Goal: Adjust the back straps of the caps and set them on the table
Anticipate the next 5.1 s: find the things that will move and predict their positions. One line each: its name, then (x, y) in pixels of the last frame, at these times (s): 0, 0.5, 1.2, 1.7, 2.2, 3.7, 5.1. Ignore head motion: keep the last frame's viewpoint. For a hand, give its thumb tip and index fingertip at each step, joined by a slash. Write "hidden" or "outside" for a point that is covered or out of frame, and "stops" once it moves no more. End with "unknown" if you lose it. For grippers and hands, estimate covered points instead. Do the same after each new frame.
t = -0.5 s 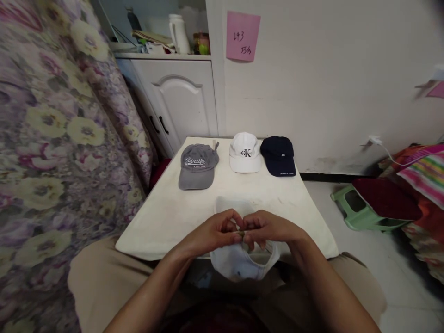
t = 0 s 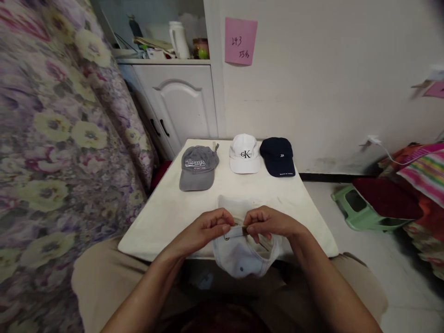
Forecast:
left hand: (234, 227)/(234, 227) (236, 217)/(238, 223) (242, 230)/(241, 225) (236, 230)/(238, 226) (237, 224)/(235, 223) (240, 229)/(237, 222) (239, 230)/(241, 224)
right hand: (246, 232)/(246, 233) (244, 234)/(248, 236) (240, 233)/(244, 233) (240, 232)/(244, 234) (239, 229)/(240, 224) (245, 228)/(248, 229) (247, 222)/(251, 224)

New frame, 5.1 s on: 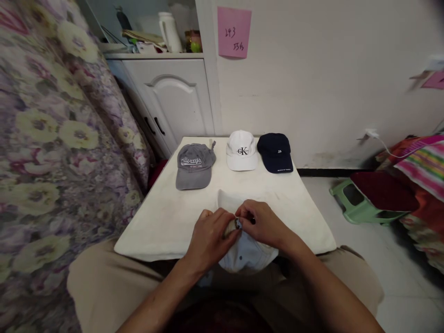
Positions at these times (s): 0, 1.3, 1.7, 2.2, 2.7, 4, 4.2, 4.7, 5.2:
light blue denim cap: (246, 248) (247, 246) (247, 246) (247, 248) (241, 249) (234, 247) (235, 246) (243, 245) (241, 245)
left hand: (236, 228)/(237, 222) (238, 228)/(236, 221) (238, 229)/(237, 222) (240, 235)/(238, 224) (233, 236)/(229, 232) (232, 224)/(227, 232) (229, 224)/(222, 232) (225, 226)/(219, 231) (232, 225)/(222, 233)
right hand: (244, 220)/(247, 222) (243, 219)/(240, 220) (242, 222)/(242, 223) (239, 228)/(241, 220) (243, 232)/(243, 230) (253, 230)/(254, 228) (255, 226)/(255, 226) (273, 221)/(261, 210) (270, 218)/(259, 208)

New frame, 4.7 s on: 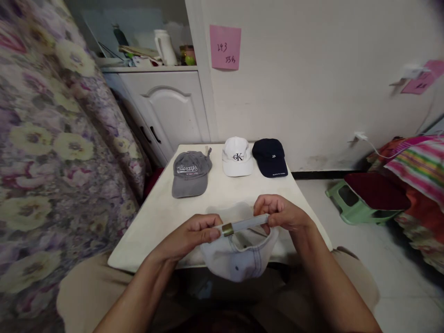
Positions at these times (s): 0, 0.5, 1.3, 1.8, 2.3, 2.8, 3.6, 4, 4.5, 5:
light blue denim cap: (239, 252) (237, 251) (233, 261) (234, 242) (237, 232) (236, 226) (236, 225) (237, 223) (229, 223) (234, 230)
left hand: (221, 233)/(215, 239) (228, 231)/(219, 240) (204, 206)/(210, 206) (206, 193)/(213, 200) (209, 200)/(213, 200) (211, 191)/(227, 187) (218, 197)/(218, 194) (212, 201)/(215, 198) (208, 193)/(216, 189) (215, 200)/(217, 197)
right hand: (267, 226)/(256, 216) (265, 223)/(254, 213) (280, 229)/(261, 224) (263, 207)/(251, 208) (255, 198)/(251, 202) (258, 197)/(249, 197) (262, 197)/(248, 199) (261, 194)/(251, 194) (253, 192)/(242, 193) (254, 218)/(251, 215)

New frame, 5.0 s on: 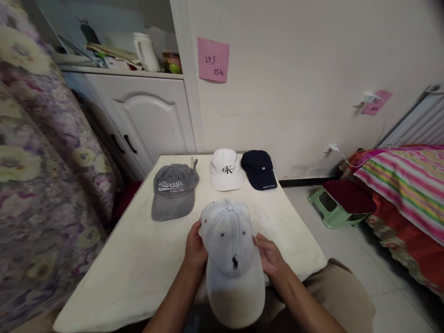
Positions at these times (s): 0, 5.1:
light blue denim cap: (231, 258) (212, 269)
right hand: (252, 242)/(249, 237) (248, 272)/(233, 262)

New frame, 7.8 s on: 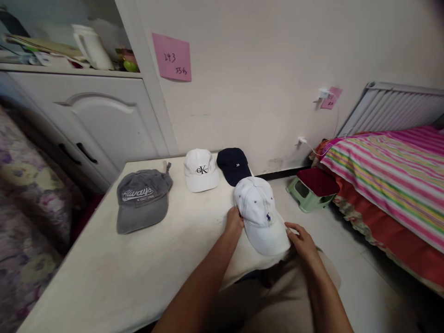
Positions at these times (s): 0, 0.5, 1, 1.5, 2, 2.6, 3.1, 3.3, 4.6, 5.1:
gray 'Always' cap: (144, 199) (144, 199) (144, 199) (144, 199) (144, 199) (144, 199) (144, 199) (143, 200) (125, 177) (178, 218)
left hand: (238, 200)/(239, 199) (239, 200)/(240, 200) (242, 208)/(234, 203) (237, 221)/(230, 214) (178, 243)/(176, 238) (138, 242)/(135, 237) (133, 238)/(128, 237) (130, 234)/(124, 234) (99, 196)/(91, 190) (165, 253)/(158, 249)
right hand: (287, 229)/(285, 225) (291, 234)/(290, 226) (291, 233)/(292, 228) (294, 243)/(293, 239) (225, 259)/(222, 260) (225, 262)/(222, 260) (225, 262)/(222, 261) (225, 261)/(222, 260) (225, 260)/(220, 260) (213, 255)/(207, 254)

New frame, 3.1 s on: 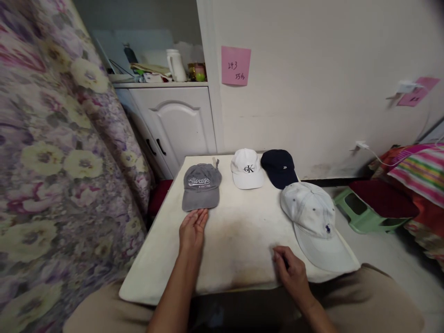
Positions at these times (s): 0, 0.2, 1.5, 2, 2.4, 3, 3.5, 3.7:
gray 'Always' cap: (201, 186) (202, 186) (191, 164) (231, 205) (245, 239) (249, 265) (248, 269) (249, 271)
left hand: (199, 214)/(197, 213) (197, 211)/(194, 210) (181, 177)/(177, 172) (228, 233)/(224, 228) (241, 278)/(238, 272) (221, 244)/(225, 240) (216, 245)/(217, 236) (218, 242)/(218, 237)
right hand: (278, 255)/(274, 253) (278, 255)/(274, 253) (278, 253)/(273, 253) (270, 245)/(261, 244) (266, 234)/(257, 232) (273, 239)/(261, 242) (279, 236)/(269, 232) (280, 236)/(272, 233)

